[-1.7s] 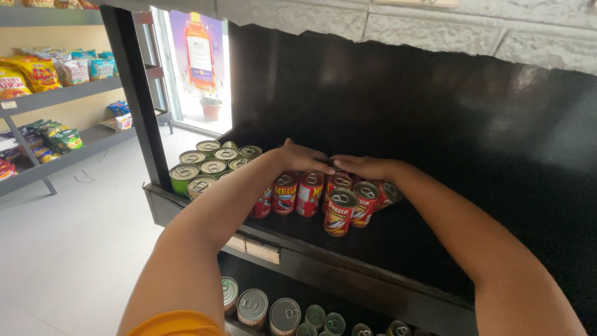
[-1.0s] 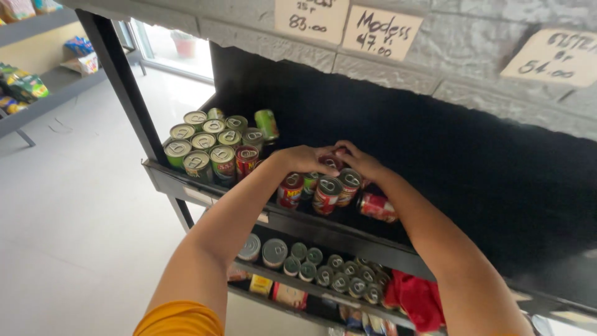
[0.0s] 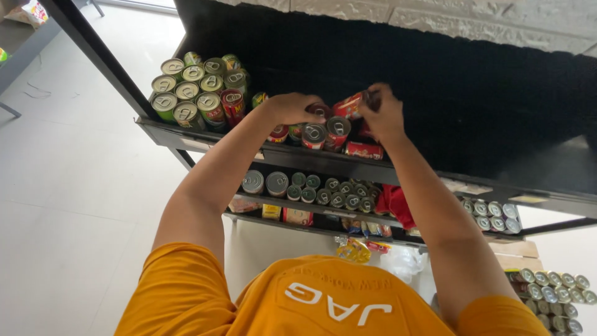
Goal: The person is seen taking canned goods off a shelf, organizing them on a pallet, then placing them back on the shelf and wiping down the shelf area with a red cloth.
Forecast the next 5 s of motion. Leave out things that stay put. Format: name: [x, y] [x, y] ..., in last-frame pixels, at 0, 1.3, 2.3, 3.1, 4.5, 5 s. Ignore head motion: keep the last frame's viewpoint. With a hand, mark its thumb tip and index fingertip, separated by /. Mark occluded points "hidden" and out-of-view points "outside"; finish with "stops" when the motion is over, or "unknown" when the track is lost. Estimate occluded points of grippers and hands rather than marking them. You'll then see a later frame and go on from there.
red Fresca can with gold lid: [338, 133] [343, 115] [264, 195] [410, 295] outside outside
red Fresca can with gold lid: [314, 137] [314, 137] [309, 139] [472, 326] outside outside
red Mega sardine can: [317, 112] hidden [253, 215] [367, 295] outside outside
red Mega sardine can: [353, 105] [377, 171] hidden outside outside outside
left hand: [326, 120]/[321, 106] [345, 123]/[333, 99] [269, 206]/[259, 179] [395, 314]/[411, 282] outside outside
right hand: [359, 104]/[370, 91] [366, 165]/[363, 147] [309, 150]/[318, 131] [461, 335]/[486, 326] outside outside

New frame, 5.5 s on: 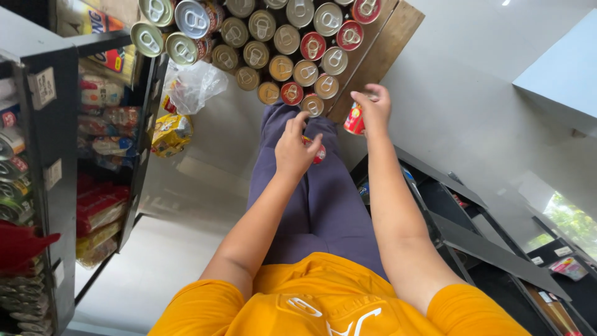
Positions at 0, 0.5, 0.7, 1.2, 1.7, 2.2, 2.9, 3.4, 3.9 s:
red Mega sardine can: [314, 150] [330, 113] [337, 98] [353, 61] [367, 59] [367, 47] stops
red Mega sardine can: [357, 117] [394, 22] [385, 21] [378, 21] [376, 24] [376, 21] [373, 34] stops
left hand: [321, 139]/[309, 112] [386, 84]/[396, 71] [376, 67]/[393, 48] [366, 99]/[376, 95] [362, 96]/[368, 80] [361, 95]/[357, 74] [213, 313]/[214, 309] outside outside
right hand: [350, 93]/[366, 85] [385, 39]/outside [381, 39]/outside [383, 22]/outside [390, 24]/[390, 10] [386, 24]/[392, 11] outside outside outside

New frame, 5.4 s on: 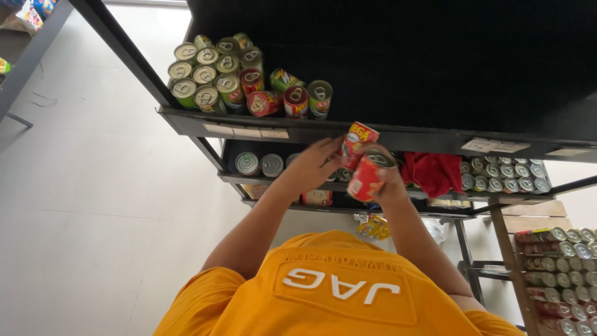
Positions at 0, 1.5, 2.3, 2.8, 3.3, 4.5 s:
green sardine can: [319, 99] outside outside outside outside outside
red Mega sardine can: [296, 102] [591, 290] hidden hidden hidden outside
red Mega sardine can: [358, 144] outside outside outside outside outside
red can with silver lid: [370, 175] outside outside outside outside outside
left hand: [342, 158]/[348, 140] [588, 304]/outside outside outside outside outside
right hand: [375, 174]/[359, 147] outside outside outside outside outside

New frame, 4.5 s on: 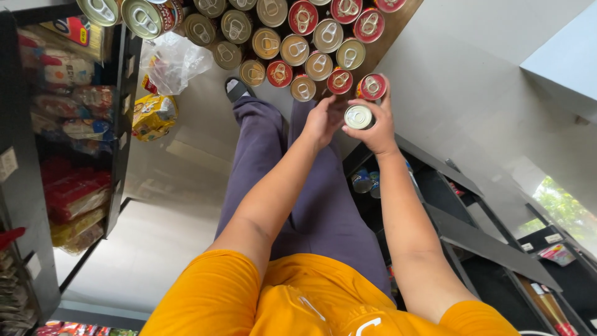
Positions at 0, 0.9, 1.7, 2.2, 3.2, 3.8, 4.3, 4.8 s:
red Mega sardine can: [340, 81] [352, 85] [352, 85] hidden hidden hidden hidden hidden
red Mega sardine can: [371, 88] [330, 100] [332, 105] hidden hidden hidden hidden hidden
red can with silver lid: [358, 117] [347, 143] [429, 17] [423, 61] hidden hidden hidden hidden
left hand: [332, 94]/[340, 97] [317, 106]/[321, 104] [366, 108]/[376, 106] [251, 209]/[258, 193] outside outside outside outside
right hand: [338, 129]/[349, 99] [328, 154]/[339, 127] [402, 40]/outside [304, 141]/[290, 136] outside outside outside outside

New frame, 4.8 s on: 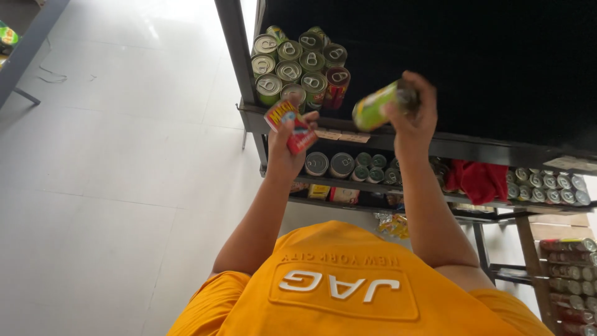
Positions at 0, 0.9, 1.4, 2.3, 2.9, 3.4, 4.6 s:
red Mega sardine can: [290, 127] [246, 184] [241, 186] [239, 200] [261, 187] [418, 257] outside
green sardine can: [382, 105] [268, 163] [263, 167] [257, 180] [282, 170] [444, 260] outside
red Mega sardine can: [337, 87] [349, 85] [293, 138] [298, 129] [378, 182] [496, 305] outside
green sardine can: [313, 89] [313, 89] [313, 89] [346, 121] [372, 146] [489, 275] outside
left hand: [287, 121]/[293, 107] [228, 187]/[247, 159] [227, 189]/[244, 161] [225, 200]/[238, 173] [248, 189]/[265, 162] [410, 245]/[435, 239] outside
right hand: [385, 101]/[406, 76] [336, 96]/[361, 65] [289, 152]/[288, 124] [290, 143]/[293, 106] [368, 199]/[374, 164] [475, 320]/[490, 284] outside

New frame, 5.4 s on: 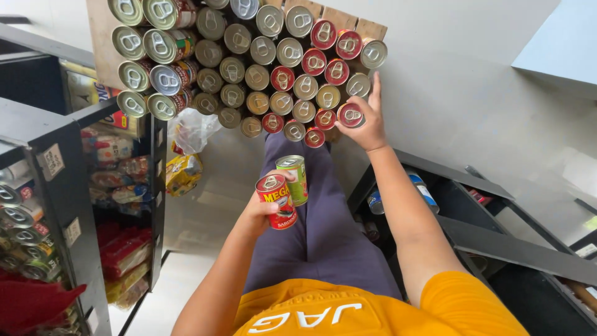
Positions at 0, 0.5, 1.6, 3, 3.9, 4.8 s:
red Mega sardine can: [277, 201] [288, 187] [350, 176] [342, 149] hidden hidden
green sardine can: [293, 179] [302, 165] [359, 153] [347, 127] [347, 127] hidden
left hand: [278, 210]/[289, 177] [292, 196]/[300, 163] [361, 203]/[364, 169] [350, 181]/[330, 152] [282, 194]/[284, 178] outside
right hand: [333, 122]/[346, 100] [341, 125]/[361, 99] [347, 173]/[358, 151] [329, 149]/[351, 137] [316, 170]/[314, 165] outside

